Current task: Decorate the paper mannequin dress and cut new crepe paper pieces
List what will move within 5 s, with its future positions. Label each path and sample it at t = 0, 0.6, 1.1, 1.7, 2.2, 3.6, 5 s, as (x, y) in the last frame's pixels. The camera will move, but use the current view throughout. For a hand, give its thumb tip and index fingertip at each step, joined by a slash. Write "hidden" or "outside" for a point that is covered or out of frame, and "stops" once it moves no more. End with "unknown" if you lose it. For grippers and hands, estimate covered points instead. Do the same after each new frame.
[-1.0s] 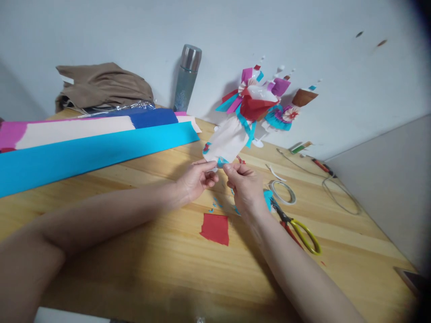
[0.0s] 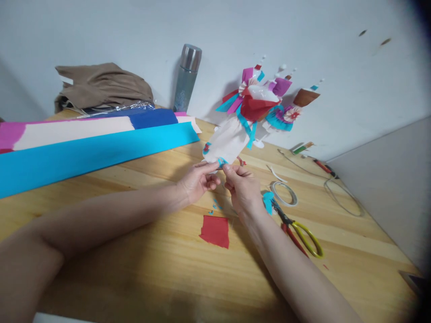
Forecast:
left hand: (222, 163)/(222, 165) (225, 167)/(221, 167) (226, 168)/(221, 167) (224, 166)/(220, 166) (223, 166)/(220, 164) (213, 165)/(214, 170) (220, 178)/(221, 186)
right hand: (223, 162)/(225, 172) (221, 161)/(226, 173) (224, 158)/(232, 174) (233, 154)/(235, 170) (228, 168)/(235, 169) (229, 167)/(225, 168) (230, 188)/(232, 189)

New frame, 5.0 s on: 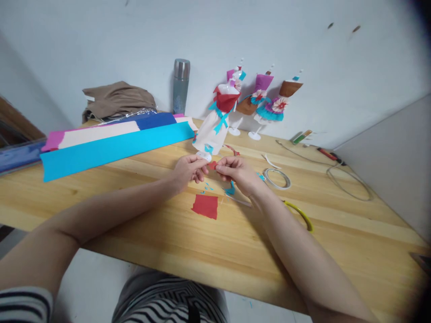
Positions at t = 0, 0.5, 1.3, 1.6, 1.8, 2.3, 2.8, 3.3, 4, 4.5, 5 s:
small red paper flower: (212, 166) (211, 165) (212, 166) (209, 157) (208, 153) (209, 149) (207, 151) (208, 150) (207, 148) stops
left hand: (207, 161)/(207, 167) (204, 161)/(205, 162) (204, 158)/(206, 160) (201, 151)/(205, 149) (204, 149)/(205, 149) (202, 148)/(205, 148) (202, 147)/(206, 149) (202, 147)/(206, 148) (202, 147)/(206, 148) (207, 147)/(208, 148) (208, 146)/(208, 147)
right hand: (212, 167)/(217, 170) (211, 166)/(217, 169) (212, 166)/(218, 170) (211, 158)/(213, 160) (210, 153)/(211, 156) (213, 151)/(212, 153) (210, 152)/(210, 155) (211, 150)/(212, 152) (210, 147)/(211, 150) (209, 146)/(211, 151) (208, 146)/(214, 152)

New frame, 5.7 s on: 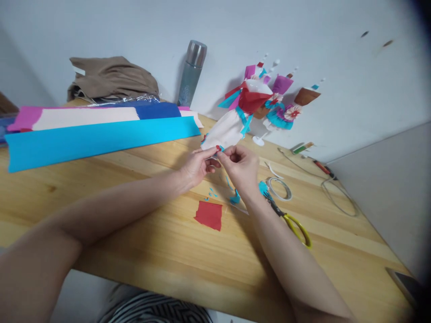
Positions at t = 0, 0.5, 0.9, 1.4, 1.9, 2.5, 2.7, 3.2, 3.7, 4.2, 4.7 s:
left hand: (219, 148)/(219, 150) (220, 147)/(219, 149) (218, 147)/(219, 150) (214, 146)/(218, 150) (210, 143)/(217, 150) (220, 148)/(217, 149) (215, 144)/(215, 149) (209, 143)/(215, 148) stops
right hand: (218, 151)/(225, 160) (223, 148)/(228, 159) (219, 147)/(227, 158) (217, 151)/(226, 162) (218, 147)/(231, 162) (250, 151)/(248, 154) (237, 154)/(235, 154) (230, 151)/(229, 151) (224, 158)/(225, 164) (218, 151)/(219, 156) (216, 150)/(226, 157)

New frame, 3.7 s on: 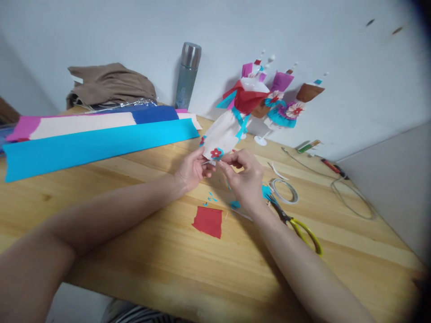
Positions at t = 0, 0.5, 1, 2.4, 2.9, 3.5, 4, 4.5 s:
left hand: (204, 148)/(213, 151) (205, 146)/(214, 152) (203, 145)/(215, 152) (204, 145)/(215, 150) (211, 151)/(215, 153) (207, 149)/(213, 153) (221, 153)/(217, 156) (218, 151)/(217, 153)
right hand: (221, 161)/(223, 167) (216, 154)/(216, 159) (214, 153)/(225, 160) (236, 142)/(245, 160) (226, 151)/(231, 160) (220, 163)/(212, 161) (223, 157)/(221, 158) (225, 153)/(222, 158)

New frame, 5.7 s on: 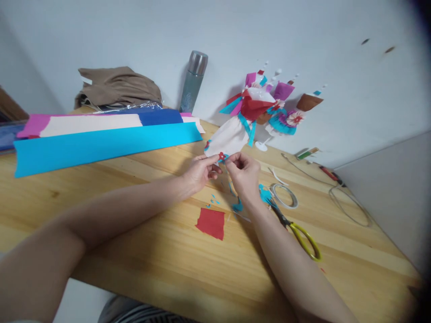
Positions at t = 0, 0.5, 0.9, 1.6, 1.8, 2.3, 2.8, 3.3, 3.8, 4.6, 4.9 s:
left hand: (223, 155)/(221, 157) (223, 155)/(221, 157) (225, 155)/(222, 157) (228, 154)/(224, 154) (228, 154)/(222, 155) (218, 150)/(219, 155) (212, 150)/(219, 156) (210, 151)/(219, 156) (210, 151)/(218, 157) (224, 157)/(221, 156) (227, 155)/(221, 155)
right hand: (224, 160)/(228, 166) (223, 157)/(230, 167) (223, 155)/(232, 166) (228, 154)/(234, 167) (229, 157)/(231, 166) (230, 159)/(225, 158) (229, 160)/(222, 155) (234, 155)/(232, 155) (235, 154)/(239, 152) (237, 155)/(239, 157) (227, 155)/(224, 152)

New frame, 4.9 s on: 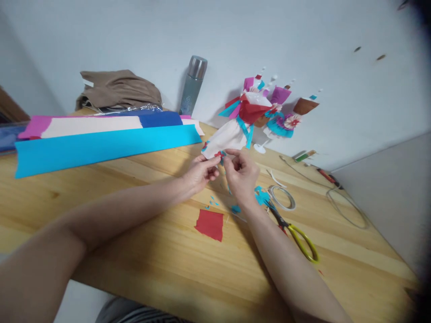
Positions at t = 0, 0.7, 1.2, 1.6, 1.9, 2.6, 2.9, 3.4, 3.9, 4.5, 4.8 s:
left hand: (225, 157)/(220, 157) (226, 158)/(221, 156) (227, 158)/(222, 156) (227, 159)/(221, 156) (227, 158)/(221, 156) (226, 158)/(221, 157) (223, 157)/(219, 157) (213, 153)/(214, 157) (216, 156)/(214, 157) (205, 149)/(217, 163) (203, 151)/(216, 166)
right hand: (225, 157)/(222, 154) (228, 156)/(224, 155) (226, 155)/(225, 158) (226, 155)/(225, 158) (230, 156)/(226, 156) (233, 160)/(226, 159) (234, 160)/(228, 159) (230, 155)/(235, 162) (233, 156)/(237, 163) (252, 146)/(250, 159) (251, 150)/(253, 163)

